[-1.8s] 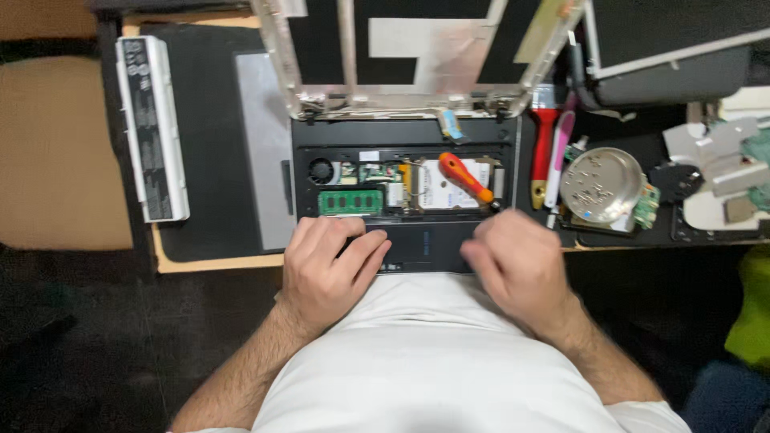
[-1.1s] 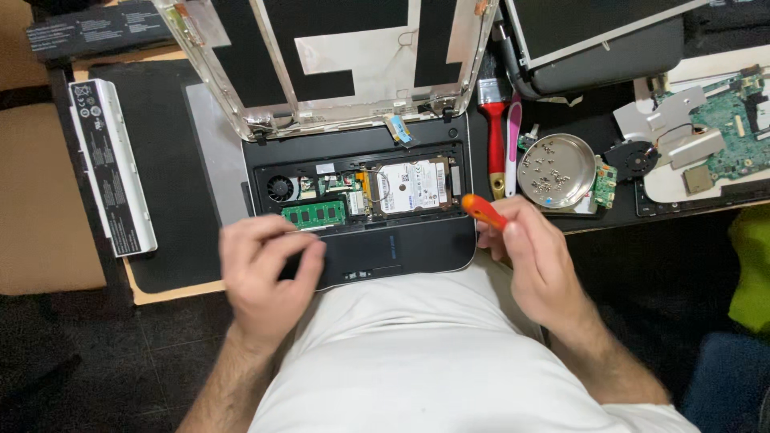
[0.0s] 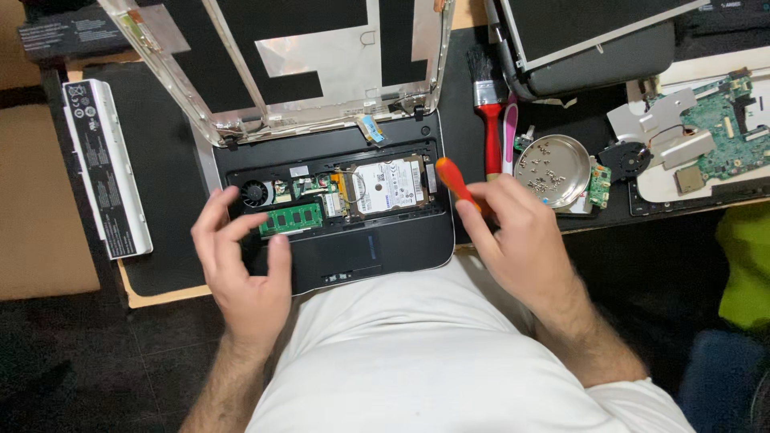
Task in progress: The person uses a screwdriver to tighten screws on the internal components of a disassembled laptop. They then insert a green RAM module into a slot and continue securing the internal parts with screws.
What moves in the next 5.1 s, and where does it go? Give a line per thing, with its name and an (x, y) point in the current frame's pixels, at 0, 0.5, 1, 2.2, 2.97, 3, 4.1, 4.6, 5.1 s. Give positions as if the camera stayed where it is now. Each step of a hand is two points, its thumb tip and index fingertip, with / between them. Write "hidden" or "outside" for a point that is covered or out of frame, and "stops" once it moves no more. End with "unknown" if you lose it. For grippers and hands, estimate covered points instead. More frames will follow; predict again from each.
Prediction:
orange and red screwdriver: (457, 184) (474, 180) (579, 189) (498, 218) (449, 204) stops
round metal tin of screws: (552, 172) (552, 172) (552, 172) (396, 231) stops
left hand: (278, 232)/(264, 217) (396, 256)/(391, 251) (420, 258)/(412, 250) (399, 272)/(368, 212) (402, 273)/(353, 194) (402, 273)/(353, 194) (401, 271)/(357, 194) stops
right hand: (458, 203)/(457, 196) (480, 205)/(478, 161) (521, 209)/(589, 185) (472, 213)/(476, 214) (432, 207)/(453, 193) (432, 206)/(453, 193) (420, 202)/(443, 192) stops

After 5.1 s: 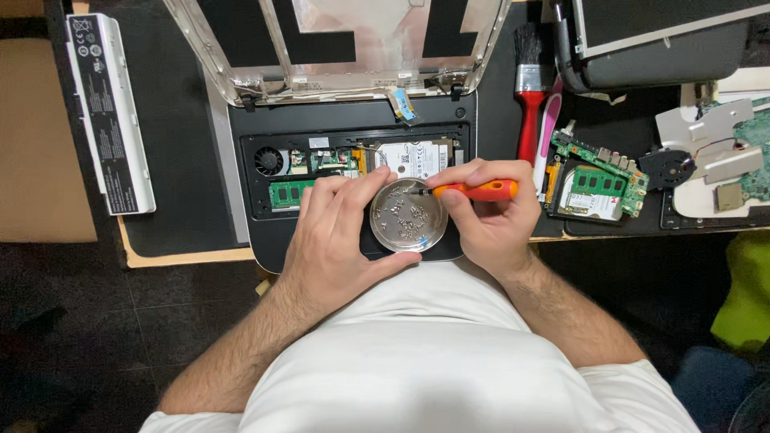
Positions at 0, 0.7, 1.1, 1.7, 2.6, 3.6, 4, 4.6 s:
orange and red screwdriver: (475, 191) (472, 188) (472, 187) (484, 181) (485, 185) (485, 188) (484, 188) (566, 234)
left hand: (414, 259)/(382, 174) (415, 258)/(384, 176) (417, 259)/(388, 175) (433, 243)/(409, 176) (407, 198)/(405, 197) (403, 199)/(405, 197) (405, 201)/(406, 197) (429, 247)/(414, 171)
right hand: (449, 190)/(475, 180) (446, 185)/(471, 177) (446, 184)/(471, 176) (470, 182)/(491, 169) (463, 188)/(488, 172) (462, 189)/(489, 173) (461, 189)/(486, 174) (563, 234)/(580, 225)

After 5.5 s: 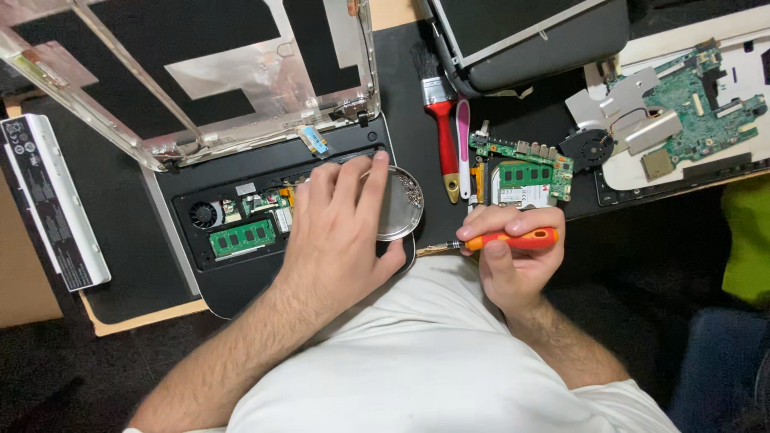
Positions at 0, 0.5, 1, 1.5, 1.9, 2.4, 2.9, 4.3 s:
orange and red screwdriver: (505, 241) (516, 247) (513, 236) (510, 235) (511, 235) (510, 233) (508, 232) (273, 171)
round metal tin of screws: (387, 203) (419, 166) (435, 151) (434, 149) (437, 151) (434, 150) (428, 144) (428, 144)
left hand: (396, 241)/(382, 157) (410, 191)/(418, 149) (432, 189)/(429, 106) (446, 194)/(452, 139) (447, 190)/(437, 102) (448, 207)/(448, 141) (429, 214)/(425, 151) (284, 232)/(246, 207)
right hand: (497, 245)/(516, 232) (507, 251)/(526, 240) (505, 238)/(521, 228) (504, 235)/(520, 226) (504, 234)/(518, 226) (500, 232)/(517, 225) (500, 230)/(516, 221) (256, 180)/(265, 159)

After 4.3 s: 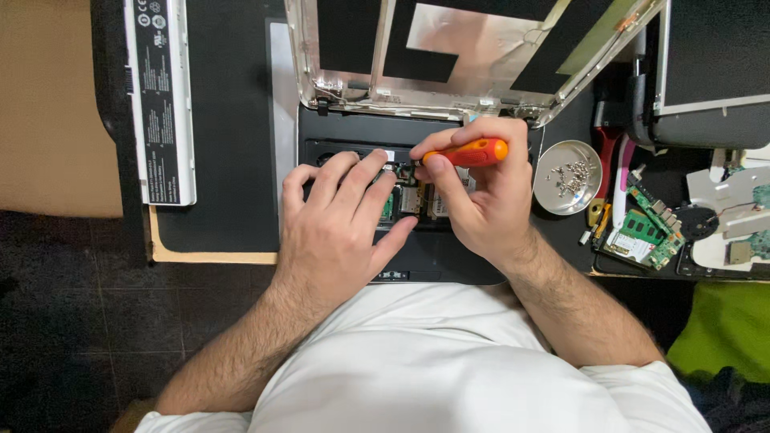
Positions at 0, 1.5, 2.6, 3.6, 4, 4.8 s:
orange and red screwdriver: (463, 155) (413, 162) hidden hidden (427, 167) (664, 267)
right hand: (435, 157)/(461, 140) (441, 157)/(428, 159) (389, 174)/(427, 148) (410, 159)/(416, 166) (431, 158)/(451, 149) (679, 282)/(661, 256)

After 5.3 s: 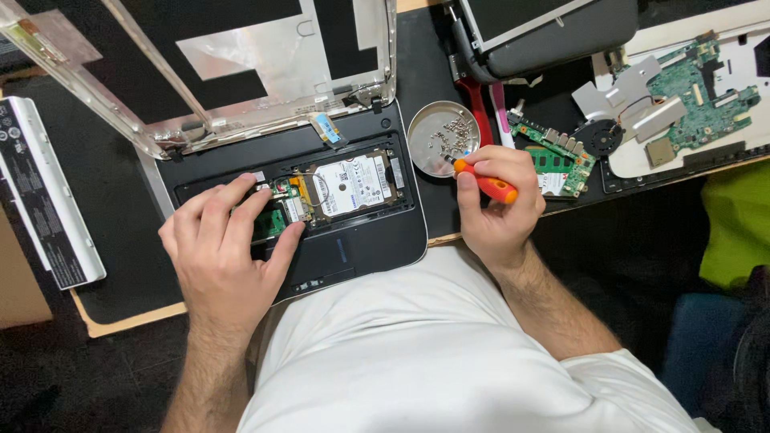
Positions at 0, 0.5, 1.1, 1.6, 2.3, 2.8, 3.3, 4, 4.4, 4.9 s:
orange and red screwdriver: (484, 183) (486, 167) (480, 167) (509, 186) (494, 157) (492, 146) (486, 143) (478, 171) (465, 177) (476, 168)
right hand: (467, 172)/(480, 169) (470, 156)/(488, 157) (463, 158)/(478, 158) (487, 177)/(512, 174) (438, 192)/(484, 113) (445, 180)/(474, 117) (445, 188)/(475, 133) (433, 210)/(455, 130) (429, 209)/(442, 133) (440, 199)/(451, 129)

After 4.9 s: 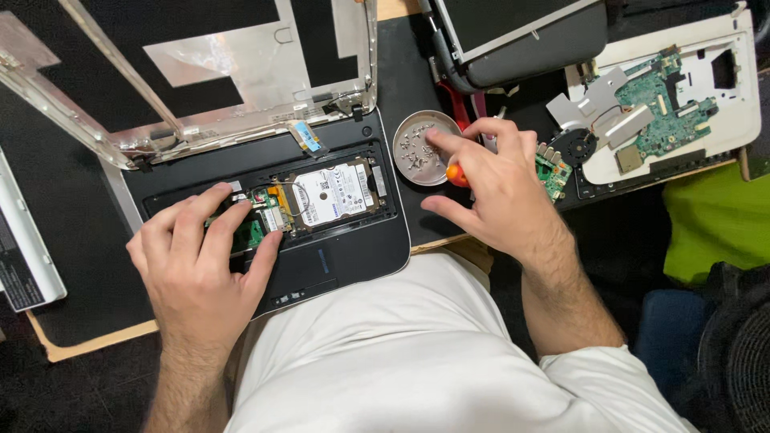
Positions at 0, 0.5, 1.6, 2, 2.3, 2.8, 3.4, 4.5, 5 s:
orange and red screwdriver: (457, 174) (469, 176) (466, 161) (458, 160) (484, 148) (470, 133) (484, 132) (506, 137) (425, 195)
left hand: (275, 225)/(244, 205) (275, 224)/(244, 206) (273, 224)/(245, 204) (275, 223)/(244, 205) (275, 225)/(242, 206) (275, 225)/(243, 206) (273, 226)/(242, 206) (275, 224)/(242, 204) (346, 230)/(340, 207)
right hand: (422, 205)/(432, 135) (432, 205)/(442, 149) (421, 199)/(433, 123) (416, 198)/(433, 134) (459, 155)/(465, 147) (452, 124)/(459, 120) (471, 123)/(477, 120) (528, 123)/(512, 124) (423, 198)/(435, 179)

